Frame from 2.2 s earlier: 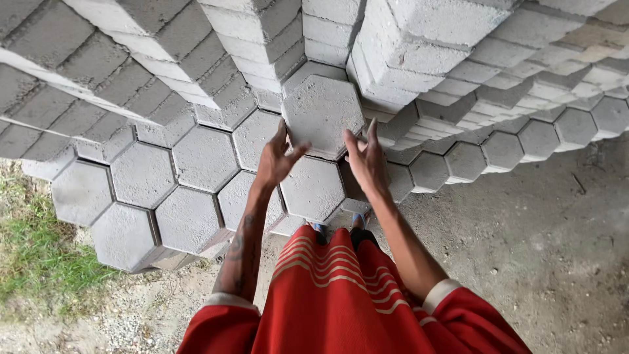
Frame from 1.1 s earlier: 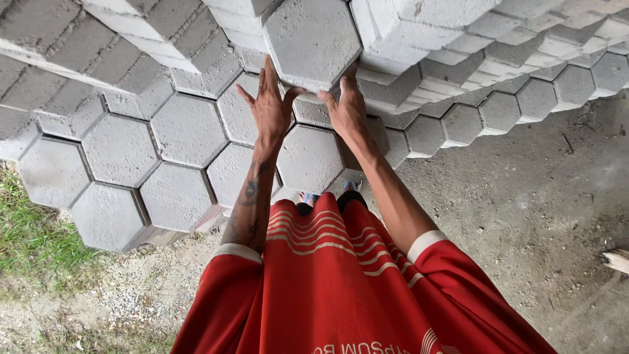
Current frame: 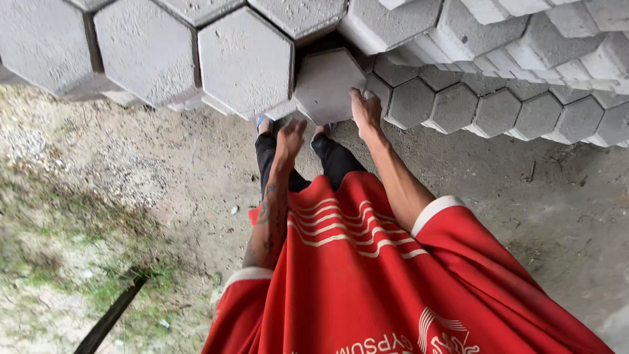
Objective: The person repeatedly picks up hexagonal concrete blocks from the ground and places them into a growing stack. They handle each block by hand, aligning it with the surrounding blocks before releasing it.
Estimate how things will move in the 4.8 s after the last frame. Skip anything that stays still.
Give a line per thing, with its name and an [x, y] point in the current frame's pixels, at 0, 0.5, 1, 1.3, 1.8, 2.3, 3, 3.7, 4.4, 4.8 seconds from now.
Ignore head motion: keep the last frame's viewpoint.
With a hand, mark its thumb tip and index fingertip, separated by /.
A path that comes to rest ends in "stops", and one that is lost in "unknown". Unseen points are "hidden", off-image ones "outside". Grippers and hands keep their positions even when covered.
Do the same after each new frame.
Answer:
gray hexagonal concrete block: [329, 86] [334, 92] [352, 113] [346, 104] outside outside outside outside stops
gray hexagonal concrete block: hidden [320, 73] [320, 73] [320, 73] [320, 73] [320, 73] [320, 73] [320, 73] [329, 78] [327, 95]
left hand: [305, 120]/[304, 123] [307, 108]/[297, 104] [318, 125]/[308, 117] [302, 103]/[281, 82] outside outside outside [286, 108]/[287, 85] [313, 112]/[307, 108] [308, 106]/[300, 103]
right hand: [353, 89]/[360, 93] [356, 90]/[364, 76] [373, 121]/[383, 106] [377, 117]/[398, 97] outside outside outside [350, 84]/[352, 73] [347, 63]/[365, 64] [346, 95]/[367, 83]

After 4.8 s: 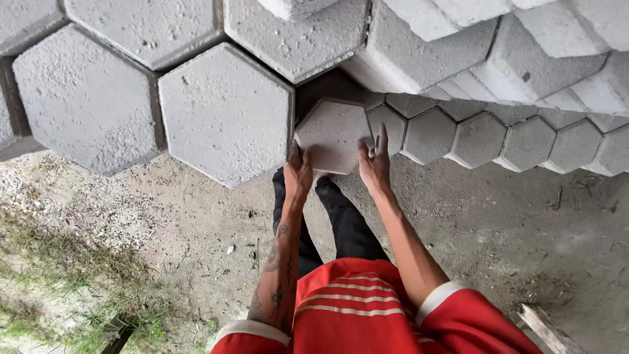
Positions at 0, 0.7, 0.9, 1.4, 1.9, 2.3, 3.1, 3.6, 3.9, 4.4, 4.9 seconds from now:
gray hexagonal concrete block: [333, 136] [350, 182] [357, 217] hidden hidden hidden hidden hidden hidden hidden hidden
left hand: [311, 149]/[302, 143] [326, 200]/[304, 180] [323, 236]/[297, 211] unknown
right hand: [359, 140]/[383, 123] [385, 184]/[395, 170] [405, 228]/[421, 198] unknown

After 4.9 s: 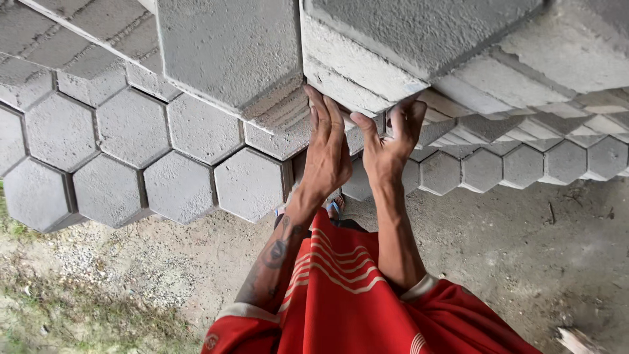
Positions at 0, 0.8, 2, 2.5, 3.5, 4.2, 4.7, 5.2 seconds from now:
gray hexagonal concrete block: [231, 44] [231, 44] [215, 42] hidden hidden hidden hidden hidden
gray hexagonal concrete block: [301, 169] [301, 169] [301, 169] [301, 169] [316, 175] [318, 187] [318, 186] [324, 202]
left hand: [336, 136]/[329, 95] [171, 147]/[176, 129] [178, 112]/[128, 39] [231, 196]/[237, 185] [306, 198]/[302, 194] [307, 201]/[308, 199] [307, 198]/[296, 188] [312, 218]/[303, 205]
right hand: [350, 113]/[383, 114] [284, 145]/[336, 127] [229, 122]/[264, 99] [296, 192]/[299, 178] [329, 178]/[340, 179] [336, 177]/[338, 174] [333, 182]/[340, 172] [343, 208]/[351, 195]

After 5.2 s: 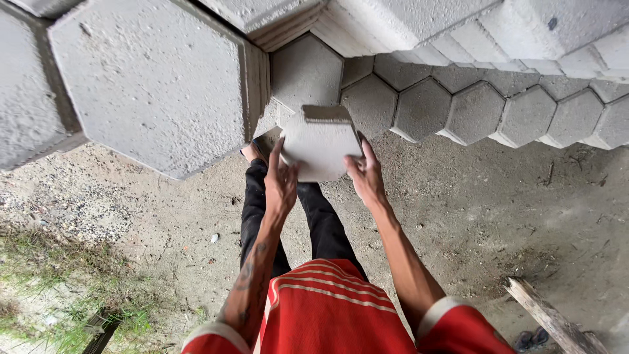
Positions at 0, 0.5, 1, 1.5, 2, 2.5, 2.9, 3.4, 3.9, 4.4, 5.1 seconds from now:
gray hexagonal concrete block: [320, 144] [298, 318] hidden hidden hidden hidden hidden hidden hidden hidden hidden
gray hexagonal concrete block: [307, 72] [307, 72] [307, 72] [307, 72] [307, 72] [307, 72] [307, 72] [307, 72] [304, 80] [294, 115] [301, 147]
left hand: [295, 165]/[282, 142] [208, 327]/[186, 260] unknown
right hand: [347, 155]/[362, 134] [366, 285]/[396, 217] unknown

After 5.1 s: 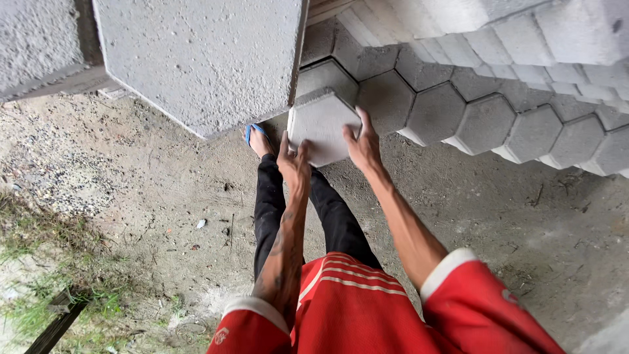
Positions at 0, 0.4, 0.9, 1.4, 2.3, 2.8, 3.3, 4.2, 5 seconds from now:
gray hexagonal concrete block: [323, 128] [377, 322] hidden hidden hidden hidden hidden hidden hidden
gray hexagonal concrete block: [201, 49] [201, 49] [201, 49] [201, 49] [201, 49] [201, 49] [201, 49] [204, 77] [237, 77]
left hand: [301, 142]/[282, 129] [297, 253]/[262, 205] unknown
right hand: [344, 126]/[356, 107] [411, 251]/[428, 210] unknown

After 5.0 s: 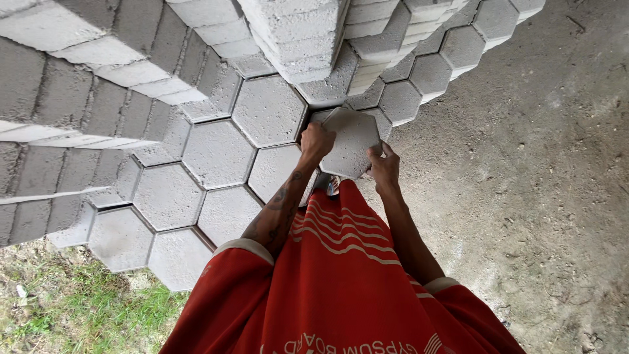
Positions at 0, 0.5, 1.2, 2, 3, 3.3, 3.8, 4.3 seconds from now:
gray hexagonal concrete block: [347, 143] [274, 122] [252, 108] [245, 85] [252, 108] [252, 108] hidden hidden
gray hexagonal concrete block: [377, 122] [377, 122] [377, 122] [377, 122] [377, 122] [335, 142] [343, 154] [348, 157]
left hand: [334, 134]/[325, 127] [246, 119]/[240, 111] [227, 131]/[234, 133] [222, 113]/[226, 112] [324, 197]/[329, 193] [343, 191]/[343, 189] [340, 178]/[337, 176] [343, 180]/[329, 178]
right hand: [371, 149]/[380, 139] [298, 123]/[306, 109] [277, 117]/[289, 110] [273, 98]/[282, 91] [358, 125]/[364, 113] [350, 131]/[358, 129] [363, 136]/[365, 118] [362, 136]/[361, 125]

